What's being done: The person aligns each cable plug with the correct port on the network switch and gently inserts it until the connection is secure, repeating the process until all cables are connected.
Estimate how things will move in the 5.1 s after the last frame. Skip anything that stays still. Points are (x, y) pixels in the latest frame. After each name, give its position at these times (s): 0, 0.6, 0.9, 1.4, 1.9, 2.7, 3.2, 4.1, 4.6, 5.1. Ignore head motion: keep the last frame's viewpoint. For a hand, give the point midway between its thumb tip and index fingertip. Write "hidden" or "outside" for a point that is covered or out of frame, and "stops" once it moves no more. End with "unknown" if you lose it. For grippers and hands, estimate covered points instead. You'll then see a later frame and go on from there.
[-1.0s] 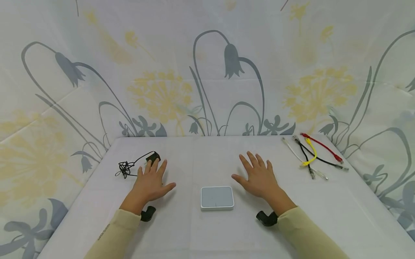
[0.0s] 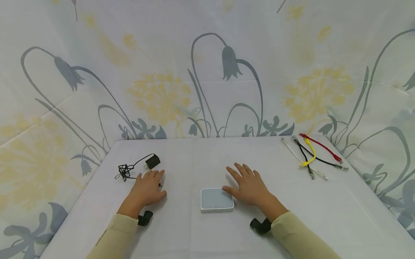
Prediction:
black power adapter with cord: (126, 170) (126, 170) (126, 170) (126, 170) (126, 171) (130, 178) (134, 182) (139, 185) (142, 186) (145, 188)
left hand: (166, 179) (161, 179) (160, 181) (159, 183) (160, 182) (171, 183) (176, 185) (184, 191) (187, 192) (189, 194)
right hand: (227, 177) (220, 183) (217, 188) (215, 196) (215, 199) (216, 196) stops

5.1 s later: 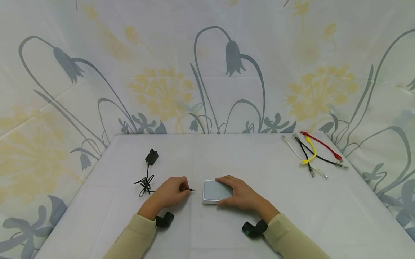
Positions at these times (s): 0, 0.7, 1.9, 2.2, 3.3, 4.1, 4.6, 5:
black power adapter with cord: (146, 183) (148, 184) (152, 185) stops
left hand: (190, 191) (193, 192) (198, 194) (199, 194) stops

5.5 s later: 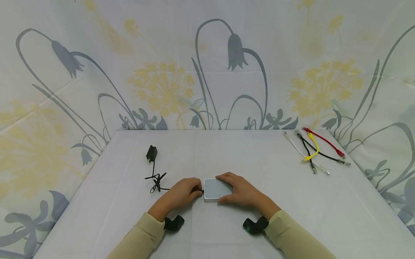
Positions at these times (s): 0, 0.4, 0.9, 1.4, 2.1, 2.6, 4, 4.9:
white network switch: (220, 189) (220, 189) (220, 189) (220, 189) (220, 187) (219, 186) (220, 179) (210, 174)
black power adapter with cord: (157, 181) (157, 181) (157, 181) (158, 180) (159, 177) (162, 174) (170, 167) (174, 163)
left hand: (204, 192) (204, 192) (204, 192) (205, 192) (206, 190) (206, 182) (223, 180) (220, 174)
right hand: (218, 188) (218, 188) (217, 188) (218, 187) (218, 186) (223, 178) (224, 173) (219, 169)

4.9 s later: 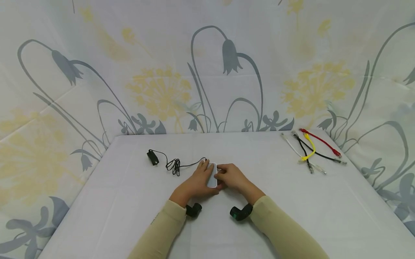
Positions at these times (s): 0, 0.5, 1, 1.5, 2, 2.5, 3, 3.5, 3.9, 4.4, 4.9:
right hand: (217, 171) (215, 169) (219, 166) (225, 166) (233, 169) (247, 165) (259, 160) (271, 154) (279, 152) (289, 152) (295, 155)

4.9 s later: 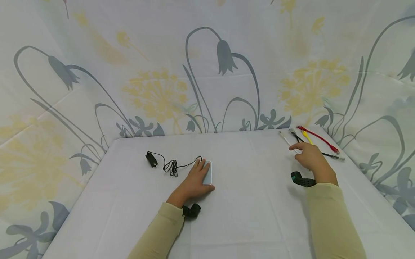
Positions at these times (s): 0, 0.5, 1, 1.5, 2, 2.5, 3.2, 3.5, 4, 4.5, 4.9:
yellow ethernet cable: (311, 142) (311, 142) (311, 142) (310, 144) (313, 152) (308, 150) (298, 150) (292, 151) (284, 153) (274, 155) (269, 157)
right hand: (293, 152) (297, 154) (299, 154) (299, 157) (297, 155) (292, 147) (278, 145) (273, 146) (265, 148) (256, 151) (251, 154)

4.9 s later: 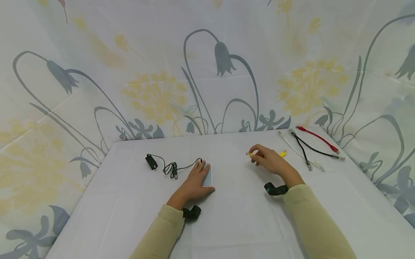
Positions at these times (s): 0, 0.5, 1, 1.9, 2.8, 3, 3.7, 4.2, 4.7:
yellow ethernet cable: (268, 158) (263, 164) (260, 166) (251, 169) (246, 172) (245, 172) (242, 174) (239, 175) (238, 176)
right hand: (251, 155) (246, 160) (243, 164) (234, 169) (229, 172) (228, 173) (225, 175) (223, 177) (221, 178)

